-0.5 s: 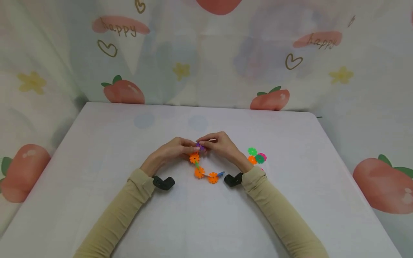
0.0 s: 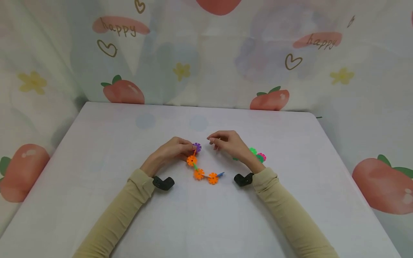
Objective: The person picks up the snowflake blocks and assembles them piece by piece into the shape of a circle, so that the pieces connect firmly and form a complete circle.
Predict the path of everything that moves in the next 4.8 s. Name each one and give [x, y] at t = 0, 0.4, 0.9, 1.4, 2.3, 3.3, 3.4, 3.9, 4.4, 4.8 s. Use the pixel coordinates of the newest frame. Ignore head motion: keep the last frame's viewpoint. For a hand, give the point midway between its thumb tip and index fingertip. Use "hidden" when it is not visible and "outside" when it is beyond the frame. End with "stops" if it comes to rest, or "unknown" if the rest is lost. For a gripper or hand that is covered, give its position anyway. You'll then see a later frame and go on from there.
orange snowflake block: [252, 160] [252, 160] [252, 160] [251, 160] [230, 149] [204, 144] [204, 144] [201, 146] stops
right hand: [217, 140] [236, 144] [256, 155] [259, 160] [237, 147] [214, 145] [213, 145] [210, 147] [226, 143] [242, 149]

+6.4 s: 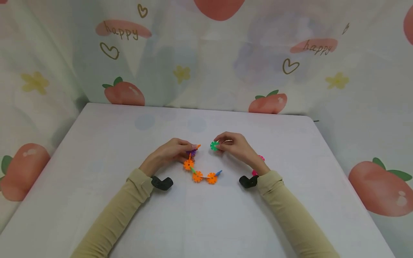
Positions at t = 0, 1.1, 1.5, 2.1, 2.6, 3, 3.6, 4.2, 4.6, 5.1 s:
snowflake block chain: [197, 176] [197, 178] [200, 176] [197, 167] [198, 168] [198, 168] [197, 168] [197, 169] stops
teal green snowflake block: [214, 145] [202, 144] [201, 144] [196, 138] [196, 141] [195, 141] stops
light green snowflake block: [251, 154] [251, 154] [251, 154] [251, 154] [251, 154] [251, 153] [251, 153] [236, 149] [222, 146] [205, 142]
right hand: [223, 144] [210, 141] [209, 140] [229, 140] [249, 147] [259, 151] [258, 153] [244, 148] [230, 146] [214, 144]

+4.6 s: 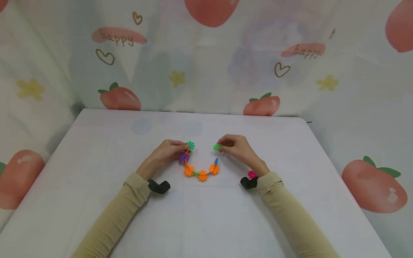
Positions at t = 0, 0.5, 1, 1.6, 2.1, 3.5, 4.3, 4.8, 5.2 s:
light green snowflake block: [217, 148] [201, 145] [197, 146] [193, 142] [191, 144] stops
dark green snowflake block: [253, 162] [253, 162] [253, 162] [253, 162] [253, 162] [243, 156] [216, 145] [203, 142] [198, 142]
right hand: [225, 147] [210, 146] [205, 146] [222, 143] [249, 152] [251, 155] [224, 143] [211, 140] [206, 140]

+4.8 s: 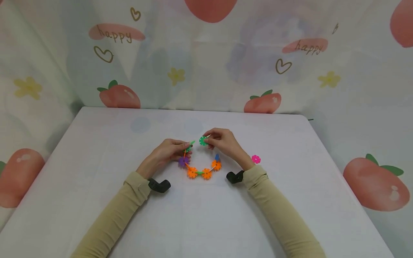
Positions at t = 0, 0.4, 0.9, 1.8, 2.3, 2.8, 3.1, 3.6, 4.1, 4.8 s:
dark green snowflake block: [203, 140] [198, 140] [197, 143] [198, 143] [190, 141] [192, 143] stops
pink snowflake block: [256, 159] [256, 159] [256, 159] [256, 159] [256, 159] [256, 159] [252, 156] [227, 146] [206, 142] [199, 143]
right hand: [211, 139] [207, 138] [206, 140] [210, 137] [243, 147] [263, 158] [260, 156] [235, 145] [215, 143] [208, 144]

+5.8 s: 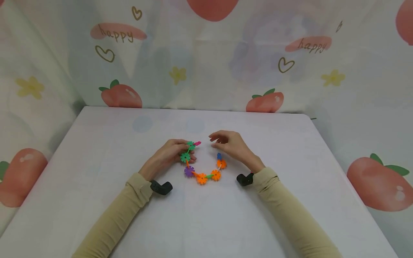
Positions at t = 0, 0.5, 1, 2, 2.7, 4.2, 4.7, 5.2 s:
dark green snowflake block: [191, 145] [190, 149] [190, 149] [189, 150] stops
pink snowflake block: [256, 173] [256, 173] [255, 172] [225, 146] [202, 142] [199, 144] stops
right hand: [218, 142] [250, 158] [264, 172] [233, 145] [211, 140] [224, 155] [219, 149] [217, 147]

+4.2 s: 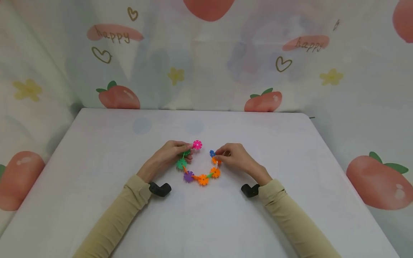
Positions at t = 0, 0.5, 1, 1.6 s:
right hand: [222, 156] [218, 149] [215, 147] [214, 147]

